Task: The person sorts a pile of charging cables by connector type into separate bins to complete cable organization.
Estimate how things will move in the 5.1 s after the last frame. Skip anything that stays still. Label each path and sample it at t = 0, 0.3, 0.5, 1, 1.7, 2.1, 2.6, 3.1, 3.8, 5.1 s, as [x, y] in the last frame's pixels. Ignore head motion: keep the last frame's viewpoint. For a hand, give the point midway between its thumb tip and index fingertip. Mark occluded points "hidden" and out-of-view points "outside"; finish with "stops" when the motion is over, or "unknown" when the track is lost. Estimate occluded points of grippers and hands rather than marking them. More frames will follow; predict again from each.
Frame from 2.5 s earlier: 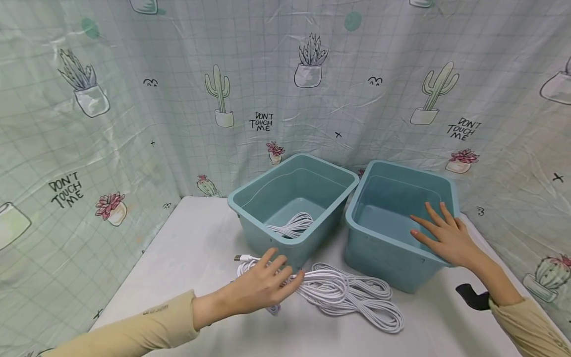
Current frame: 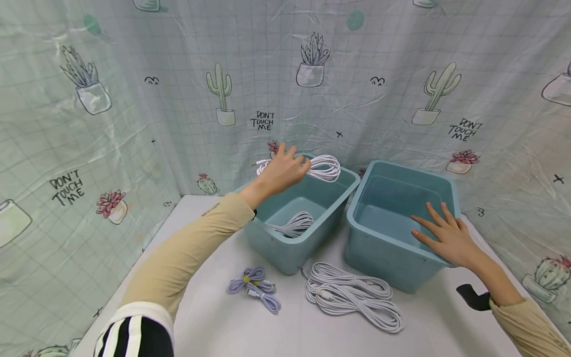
white coiled charging cable: [299, 168] [298, 170] [297, 170] [298, 172] [291, 213] stops
left hand: [303, 168] [304, 168] [303, 169] [304, 169] [304, 174] [309, 177] [313, 195] [321, 222] [333, 265] [344, 305]

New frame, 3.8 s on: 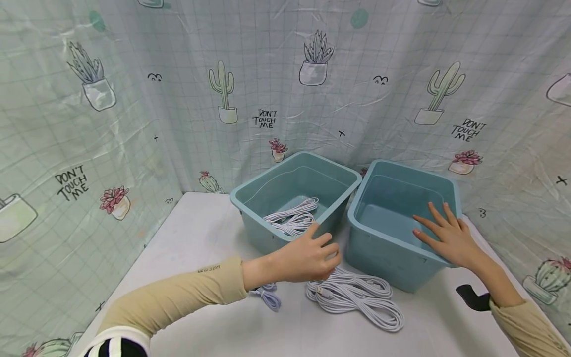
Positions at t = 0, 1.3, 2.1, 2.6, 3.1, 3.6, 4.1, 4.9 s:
white coiled charging cable: [358, 301] [358, 301] [358, 301] [354, 300] [352, 299] [347, 295] [343, 285] [337, 267]
left hand: [334, 263] [344, 303] [346, 305] [342, 302] [344, 304] [339, 302] [335, 295] [326, 266]

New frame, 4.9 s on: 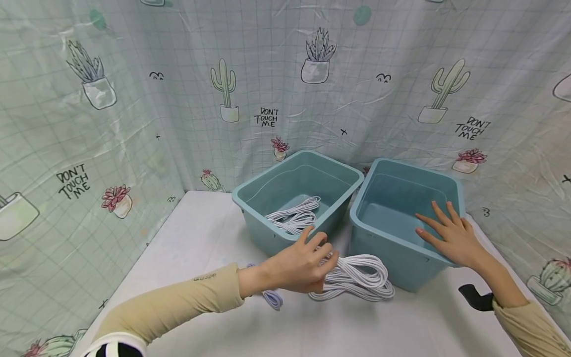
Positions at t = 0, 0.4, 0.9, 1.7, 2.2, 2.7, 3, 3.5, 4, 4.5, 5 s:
white coiled charging cable: [339, 267] [325, 238] [307, 212] [288, 181] [286, 173] [292, 174] [294, 173] [294, 213] stops
left hand: [328, 266] [314, 243] [296, 218] [281, 185] [279, 177] [288, 177] [291, 176] [298, 179] [298, 181] [296, 186] [309, 207]

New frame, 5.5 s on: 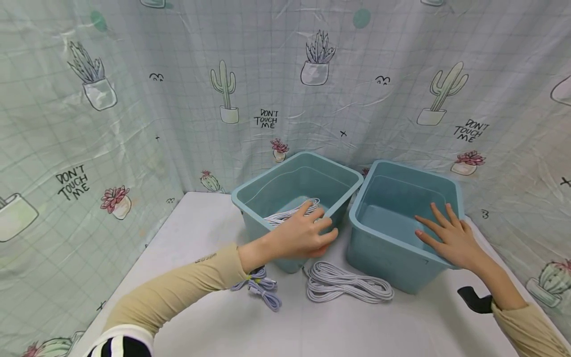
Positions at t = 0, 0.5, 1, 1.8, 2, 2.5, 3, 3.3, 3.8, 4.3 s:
left hand: [330, 238] [342, 267] [346, 286] [342, 278] [344, 282] stops

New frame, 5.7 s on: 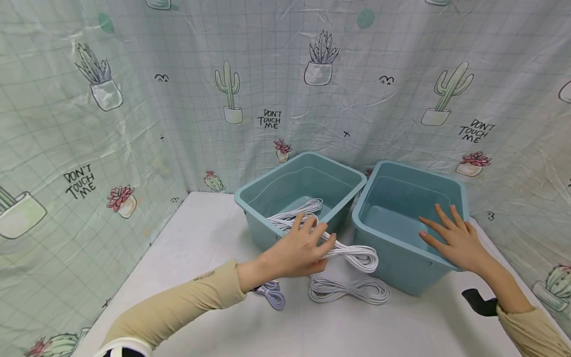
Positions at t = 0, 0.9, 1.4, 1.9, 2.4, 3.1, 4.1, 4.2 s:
white coiled charging cable: [332, 245] [302, 211] [294, 188] [300, 176] [305, 171] [305, 170] [299, 214] [299, 214]
left hand: [329, 249] [297, 211] [291, 188] [296, 176] [302, 170] [306, 169] [311, 172] [310, 176]

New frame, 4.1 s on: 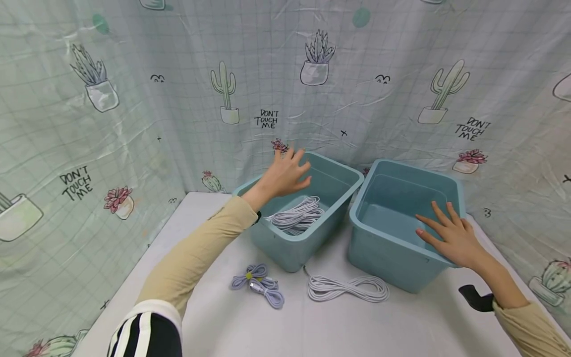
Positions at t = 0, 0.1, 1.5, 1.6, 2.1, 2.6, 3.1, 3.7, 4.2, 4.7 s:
left hand: [308, 171] [307, 175] [336, 268] [338, 274] [342, 288] [338, 291] [335, 293] [336, 292] [336, 295] [340, 292]

